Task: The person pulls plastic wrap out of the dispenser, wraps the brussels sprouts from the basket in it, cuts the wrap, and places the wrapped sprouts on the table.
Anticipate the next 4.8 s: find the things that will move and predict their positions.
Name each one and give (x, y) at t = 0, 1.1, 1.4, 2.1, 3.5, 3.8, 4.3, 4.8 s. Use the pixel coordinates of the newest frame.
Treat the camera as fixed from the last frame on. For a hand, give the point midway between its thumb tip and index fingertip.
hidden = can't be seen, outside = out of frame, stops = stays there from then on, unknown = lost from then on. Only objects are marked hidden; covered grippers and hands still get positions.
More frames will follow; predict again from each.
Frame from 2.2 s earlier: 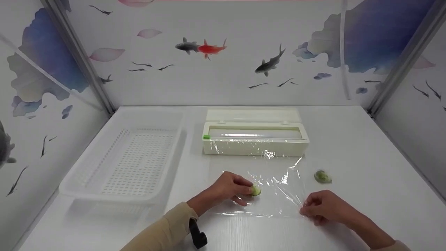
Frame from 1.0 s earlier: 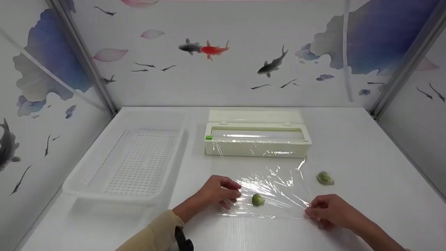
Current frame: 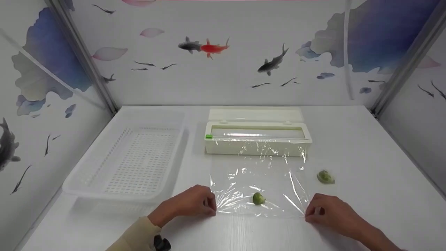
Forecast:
green brussels sprout: (259, 199) (259, 199) (259, 199) (259, 199) (259, 197) (259, 193) (258, 191) (259, 188)
clear plastic wrap sheet: (260, 183) (260, 177) (259, 177) (260, 178) (259, 175) (259, 173) (259, 171) (259, 169)
left hand: (217, 213) (219, 200) (219, 195) (231, 189) (260, 195) (260, 193) (260, 191) (261, 187)
right hand: (308, 219) (309, 204) (306, 203) (303, 194) (265, 196) (264, 193) stops

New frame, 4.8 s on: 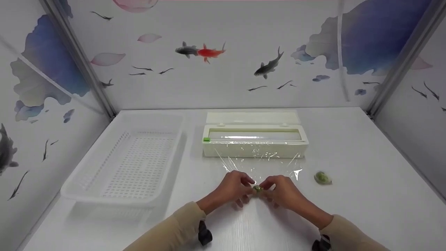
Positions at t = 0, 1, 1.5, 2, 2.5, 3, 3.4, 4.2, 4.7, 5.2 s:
green brussels sprout: (256, 190) (256, 186) (257, 183) (257, 180) (255, 178) (255, 175) (255, 173) (255, 168) (255, 165) (255, 163)
clear plastic wrap sheet: (256, 171) (256, 168) (256, 166) (256, 165) (256, 163) (256, 161) (256, 160) (255, 157) stops
left hand: (258, 189) (258, 186) (256, 184) (258, 180) (257, 177) (257, 175) (256, 174) (255, 169) (254, 166) (255, 164)
right hand: (263, 192) (263, 186) (261, 183) (263, 180) (262, 179) (261, 176) (262, 175) (263, 169) (263, 165) (262, 164)

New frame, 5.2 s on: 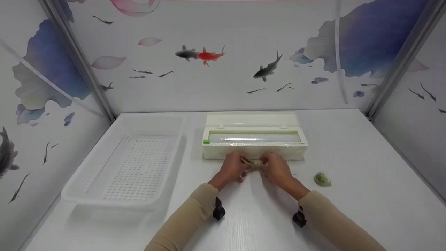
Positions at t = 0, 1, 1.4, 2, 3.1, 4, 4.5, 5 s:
green slide cutter: (206, 142) (206, 142) (206, 142) (206, 142) (206, 141) (211, 142) (217, 142) (224, 142)
left hand: (255, 166) (246, 157) (221, 146) (213, 141) stops
right hand: (262, 165) (262, 162) (256, 150) (232, 139) (210, 141) (214, 143) (221, 143) (228, 142)

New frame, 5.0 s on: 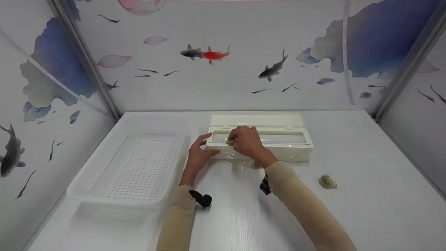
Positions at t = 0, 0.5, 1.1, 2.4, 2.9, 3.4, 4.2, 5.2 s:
green slide cutter: (229, 142) (246, 142) (252, 143) (277, 143) (284, 143) (285, 143) (304, 144) (307, 145)
right hand: (232, 143) (250, 143) (256, 145) (281, 145) (288, 145) (289, 144) (311, 145) (315, 148)

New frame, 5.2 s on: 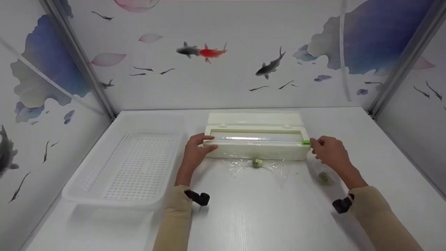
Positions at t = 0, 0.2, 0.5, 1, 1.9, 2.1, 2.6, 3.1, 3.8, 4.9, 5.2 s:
left hand: (219, 143) (213, 142) (214, 148) (220, 151) (225, 151) (223, 157) (226, 175) (224, 178) (226, 167) (258, 149) (256, 157)
right hand: (313, 146) (309, 150) (306, 151) (302, 150) (301, 151) (304, 156) (303, 169) (304, 177) (298, 158) (268, 154) (264, 160)

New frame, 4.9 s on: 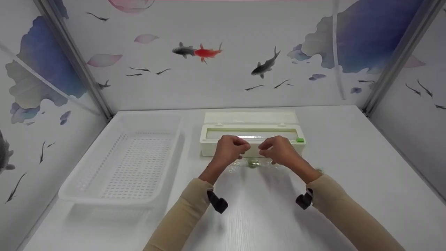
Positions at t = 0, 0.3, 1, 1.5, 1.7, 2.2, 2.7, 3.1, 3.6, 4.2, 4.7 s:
green brussels sprout: (253, 163) (253, 163) (253, 163) (252, 163) (252, 163) (252, 164) (251, 164) (251, 166) (253, 169) (255, 177) (255, 179)
clear plastic wrap sheet: (254, 161) (252, 162) (253, 164) (252, 164) (252, 164) (252, 165) (251, 165) (251, 167) (257, 172) (259, 182) (257, 184)
left hand: (253, 147) (252, 155) (254, 164) (253, 164) (254, 164) (255, 167) (254, 166) (249, 164) (252, 175) (258, 171) (257, 174)
right hand: (263, 152) (260, 158) (257, 164) (259, 167) (259, 167) (259, 167) (256, 167) (254, 169) (260, 169) (260, 177) (262, 178)

